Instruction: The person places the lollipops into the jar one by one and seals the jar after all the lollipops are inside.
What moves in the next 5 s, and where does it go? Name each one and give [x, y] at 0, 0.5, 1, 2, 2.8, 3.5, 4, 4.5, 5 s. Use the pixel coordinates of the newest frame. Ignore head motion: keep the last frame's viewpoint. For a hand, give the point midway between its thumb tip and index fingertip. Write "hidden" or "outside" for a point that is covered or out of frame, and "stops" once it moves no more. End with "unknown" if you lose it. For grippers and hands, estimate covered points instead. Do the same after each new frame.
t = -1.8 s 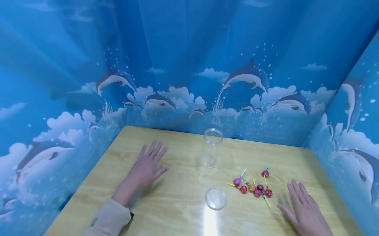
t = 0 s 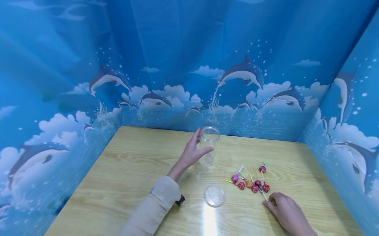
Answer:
dark purple lollipop: [258, 183] [258, 183] [256, 182] [252, 161] [235, 136] [216, 131] [210, 133] hidden hidden
right hand: [265, 203] [265, 202] [269, 194] [268, 162] [249, 136] [229, 130] [222, 130] [219, 130] [234, 130]

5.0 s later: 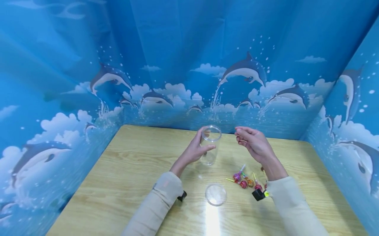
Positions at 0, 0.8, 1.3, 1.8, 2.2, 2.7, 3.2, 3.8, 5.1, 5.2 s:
magenta lollipop with green stick: [263, 168] [263, 168] [263, 168] [263, 168] [264, 168] [258, 160] [261, 155] [255, 143] [217, 127] [215, 127]
right hand: [235, 129] [270, 144] [271, 152] [270, 159] [267, 162] [269, 164] [269, 160] [266, 148] [229, 127] [226, 127]

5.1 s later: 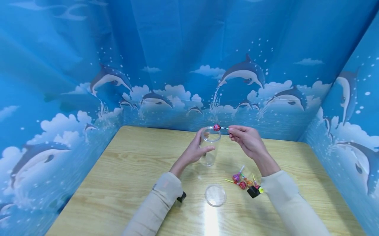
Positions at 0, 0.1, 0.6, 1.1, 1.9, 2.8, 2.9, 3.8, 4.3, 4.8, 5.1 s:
magenta lollipop with green stick: [217, 128] [215, 128] [208, 131] [207, 134] hidden hidden hidden hidden hidden hidden hidden
right hand: [228, 128] [226, 127] [217, 126] [211, 124] [238, 132] [264, 166] [265, 170] [263, 173] [272, 176] [279, 183] [282, 187]

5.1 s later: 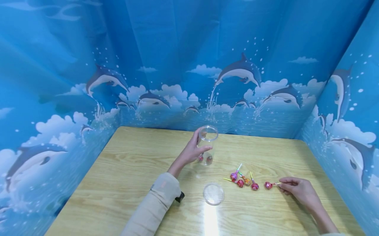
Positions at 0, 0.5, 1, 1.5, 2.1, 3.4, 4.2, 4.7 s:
red lollipop with yellow stick: [268, 186] [272, 175] [268, 158] [247, 141] [225, 131] [204, 135] [204, 159] [204, 159]
right hand: [279, 184] [284, 182] [281, 166] [258, 146] [235, 133] [209, 127] [225, 131] [246, 142]

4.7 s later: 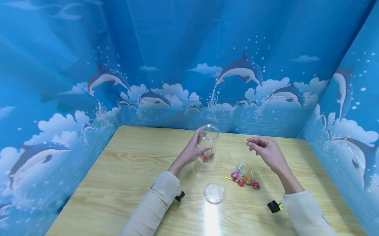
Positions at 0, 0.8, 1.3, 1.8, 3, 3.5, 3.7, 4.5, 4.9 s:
pink-red lollipop with yellow stick: [256, 185] [256, 185] [256, 185] [256, 185] [264, 188] [265, 174] [264, 169] [239, 142] [229, 135]
right hand: [247, 141] [257, 162] [255, 172] [252, 176] [275, 188] [277, 179] [276, 173] [250, 145] [240, 137]

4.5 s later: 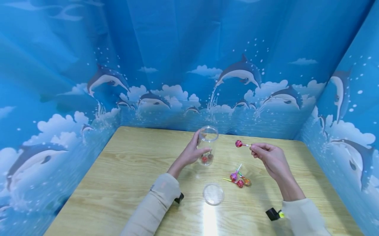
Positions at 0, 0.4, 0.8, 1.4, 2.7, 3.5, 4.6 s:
pink-red lollipop with yellow stick: [239, 144] [228, 136] [217, 130] [209, 128] hidden hidden hidden
right hand: [250, 146] [239, 138] [228, 131] [219, 129] [229, 134] [244, 152] [239, 167]

